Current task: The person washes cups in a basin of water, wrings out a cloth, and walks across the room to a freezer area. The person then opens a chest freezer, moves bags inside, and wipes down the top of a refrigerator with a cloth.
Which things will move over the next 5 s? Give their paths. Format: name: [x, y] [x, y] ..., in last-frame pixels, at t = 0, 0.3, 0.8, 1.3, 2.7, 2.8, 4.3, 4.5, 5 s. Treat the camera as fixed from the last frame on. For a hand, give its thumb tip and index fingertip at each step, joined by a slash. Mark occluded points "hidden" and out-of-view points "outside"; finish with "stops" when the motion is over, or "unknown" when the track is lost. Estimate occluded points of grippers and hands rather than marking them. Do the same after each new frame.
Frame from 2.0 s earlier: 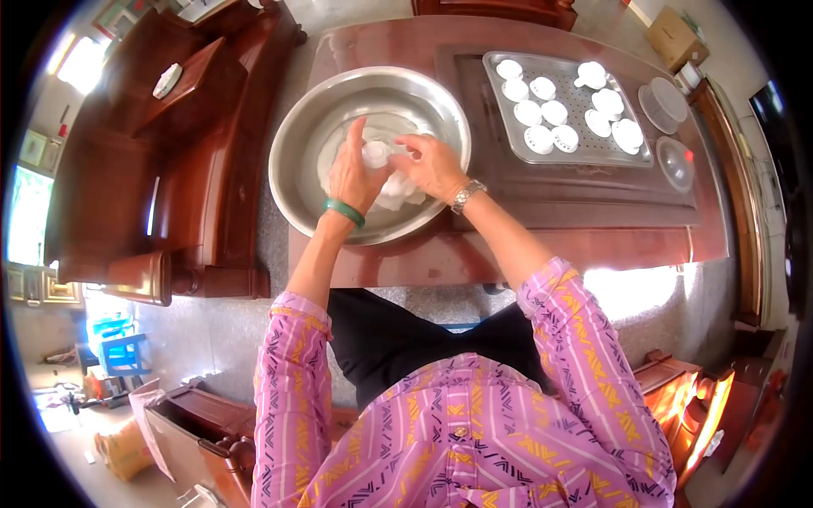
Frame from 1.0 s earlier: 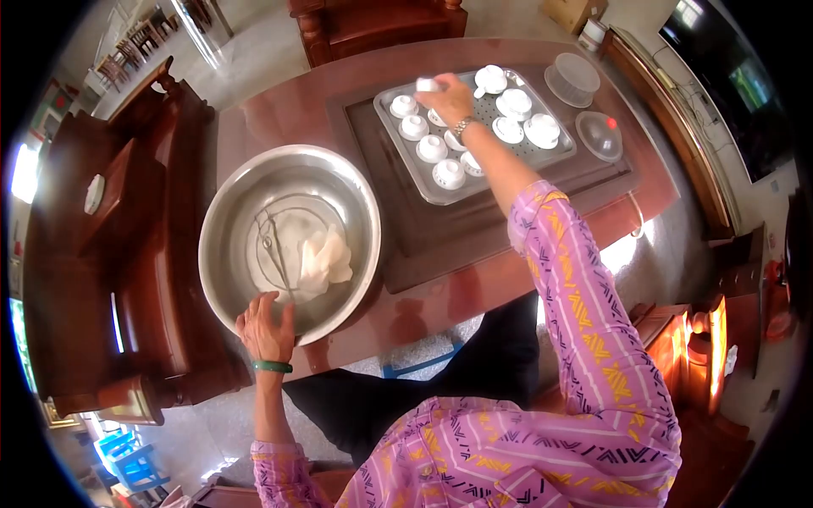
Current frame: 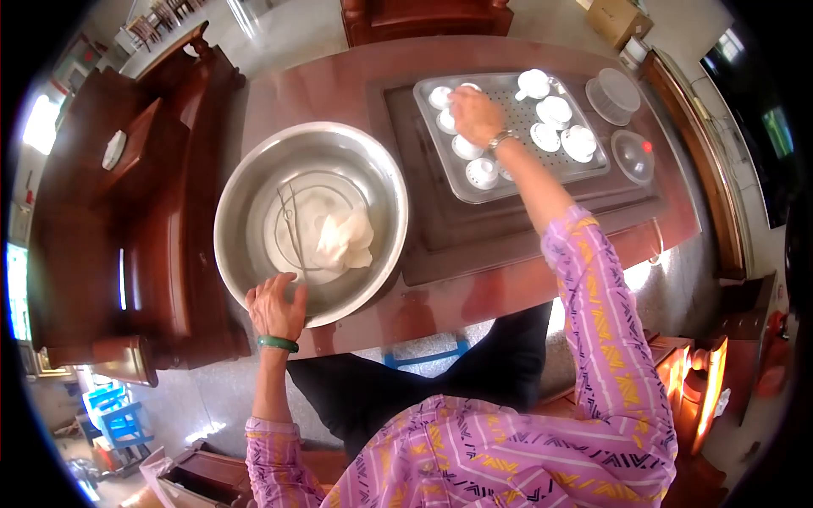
cream-white cloth: [343, 240] [343, 240] [343, 240] [343, 233] [346, 253] [333, 245] [327, 242] [319, 250] [328, 236]
left hand: [301, 288]/[292, 280] [301, 287]/[292, 283] [301, 287]/[291, 282] [305, 288]/[290, 275] [301, 285]/[293, 273] [293, 269]/[289, 261] [276, 238]/[288, 237] stops
right hand: [454, 106]/[452, 97] [457, 114]/[463, 99] [443, 118]/[448, 103] [356, 251]/[345, 211] [347, 240]/[335, 221] [331, 232]/[328, 228] [310, 212]/[327, 211] [278, 232]/[291, 234] [307, 206]/[322, 203]

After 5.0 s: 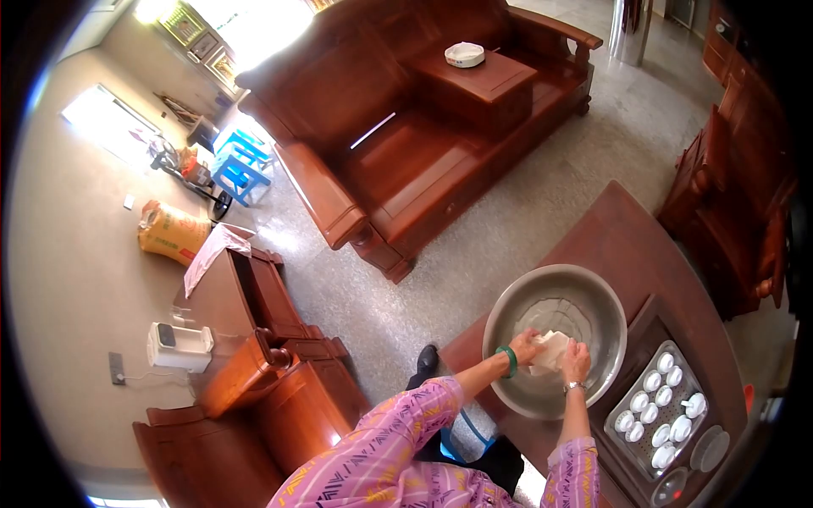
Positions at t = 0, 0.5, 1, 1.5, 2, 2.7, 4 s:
cream-white cloth: [550, 352] [546, 345] [559, 356] [553, 366] [552, 365] [555, 353] [569, 354]
left hand: [543, 344]/[542, 336] [553, 350]/[553, 327] [553, 353]/[558, 347] [555, 349]/[555, 347] [557, 346]/[560, 342] [539, 345]/[543, 330] [562, 359]/[565, 359]
right hand: [567, 342]/[572, 346] [550, 359]/[555, 349] [559, 353]/[562, 348] [578, 361]/[578, 355] [571, 363]/[572, 355] [582, 363]/[582, 361] [566, 376]/[578, 356]

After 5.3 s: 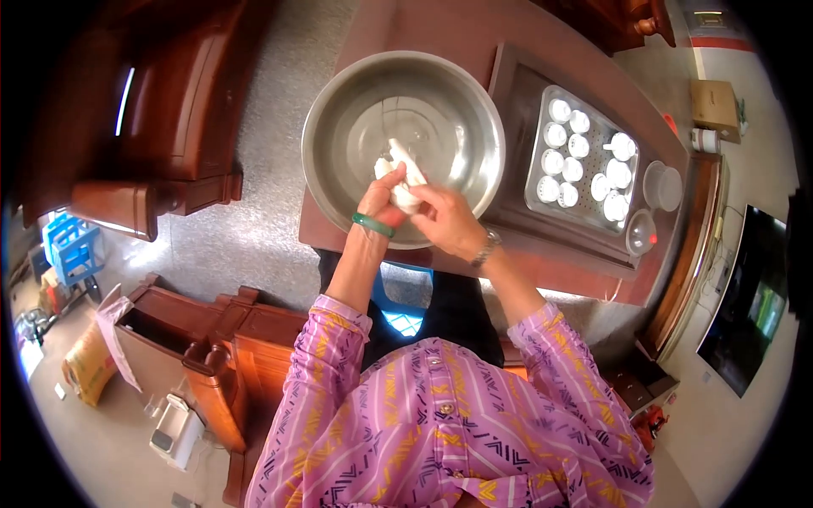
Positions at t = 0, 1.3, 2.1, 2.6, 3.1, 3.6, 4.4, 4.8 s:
cream-white cloth: [401, 178] [420, 166] [415, 171] [425, 186] [410, 219] [430, 196] [427, 192] [421, 200]
left hand: [401, 162]/[415, 161] [424, 192]/[413, 190] [418, 191]/[408, 182] [425, 191]/[411, 180] [423, 186]/[429, 201] [422, 204]/[414, 188] [419, 202]/[413, 185] [430, 210]/[430, 215]
right hand: [420, 209]/[412, 191] [412, 152]/[411, 142] [431, 168]/[422, 161] [425, 180]/[420, 183] [430, 212]/[404, 182] [427, 215]/[426, 199] [426, 204]/[426, 183] [424, 195]/[425, 187]

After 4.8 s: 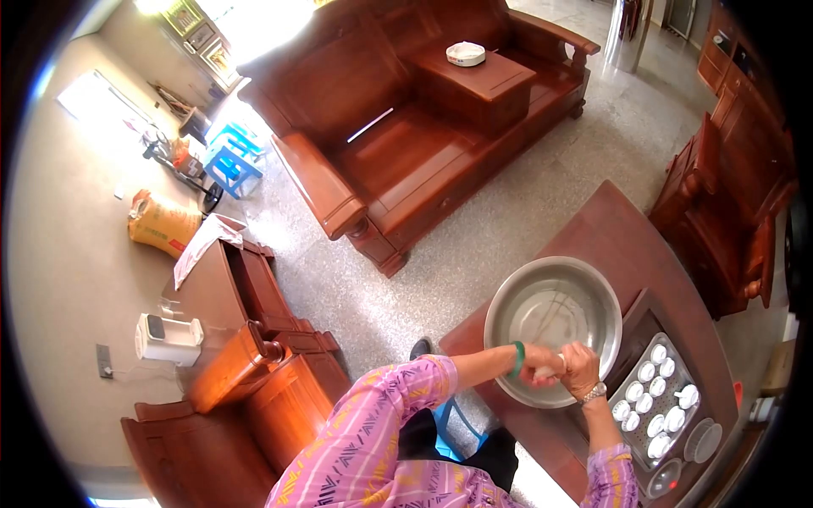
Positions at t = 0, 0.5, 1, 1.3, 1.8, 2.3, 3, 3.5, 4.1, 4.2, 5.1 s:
cream-white cloth: [559, 363] [557, 356] [558, 364] [562, 357] [557, 361] [553, 353] [562, 366] [567, 384] [568, 379] [568, 371] [579, 346]
left hand: [562, 371]/[558, 375] [559, 367]/[550, 366] [554, 371]/[554, 361] [568, 361]/[556, 369] [548, 370]/[547, 367] [549, 348]/[549, 341] [551, 371]/[561, 359] [566, 392]/[562, 394] [556, 398]/[549, 387] [557, 377]/[557, 368] [575, 333]/[578, 328]
right hand: [561, 362]/[566, 357] [557, 370]/[562, 346] [560, 368]/[561, 360] [564, 360]/[569, 343] [559, 365]/[568, 361] [545, 365]/[551, 365] [551, 382]/[559, 359] [565, 383]/[574, 369] [581, 385]/[583, 382] [580, 383]/[581, 379] [566, 357]/[571, 366]

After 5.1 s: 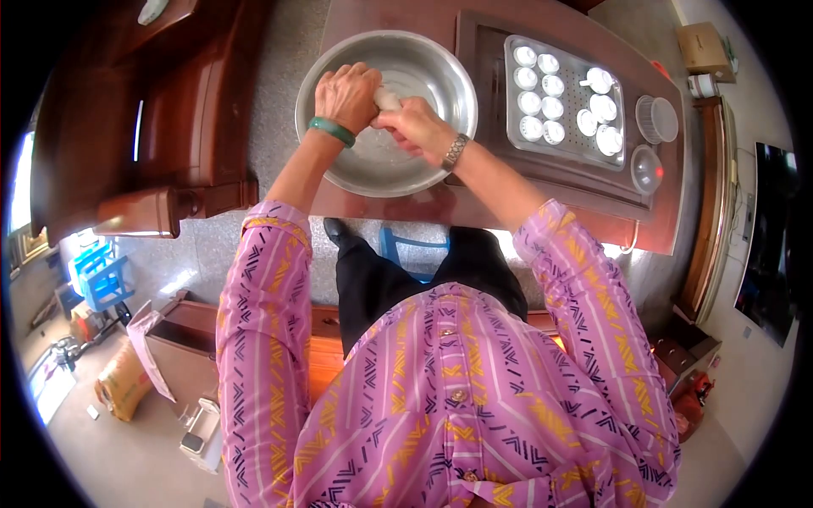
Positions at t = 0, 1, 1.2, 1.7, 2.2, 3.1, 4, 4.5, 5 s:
cream-white cloth: [386, 100] [374, 120] [376, 118] [370, 111] [379, 106] [623, 218] [634, 289] [652, 317] [649, 326]
left hand: [374, 94]/[372, 86] [355, 115]/[365, 110] [373, 117]/[372, 104] [350, 114]/[352, 97] [340, 120]/[350, 94] [626, 187]/[622, 174] [653, 230]/[660, 223] [675, 254]/[681, 251] [683, 279]/[680, 269]
right hand: [375, 121]/[393, 125] [389, 97]/[375, 86] [381, 100]/[375, 91] [398, 124]/[380, 109] [408, 88]/[402, 84] [648, 235]/[639, 218] [650, 332]/[649, 320] [662, 359]/[663, 344] [658, 348]/[661, 341]

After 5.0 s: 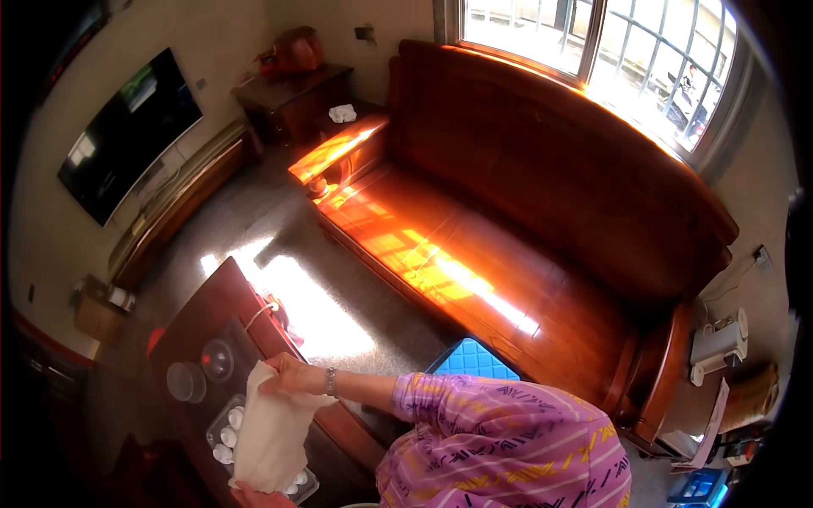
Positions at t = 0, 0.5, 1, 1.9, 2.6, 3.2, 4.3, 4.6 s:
cream-white cloth: [273, 432] [277, 441] [258, 450] outside outside outside outside outside
left hand: [244, 480]/[242, 473] [249, 483]/[245, 476] [286, 482]/[281, 471] outside outside outside outside outside
right hand: [263, 390]/[259, 389] [270, 384]/[272, 378] [249, 445]/[244, 439] outside outside outside outside outside

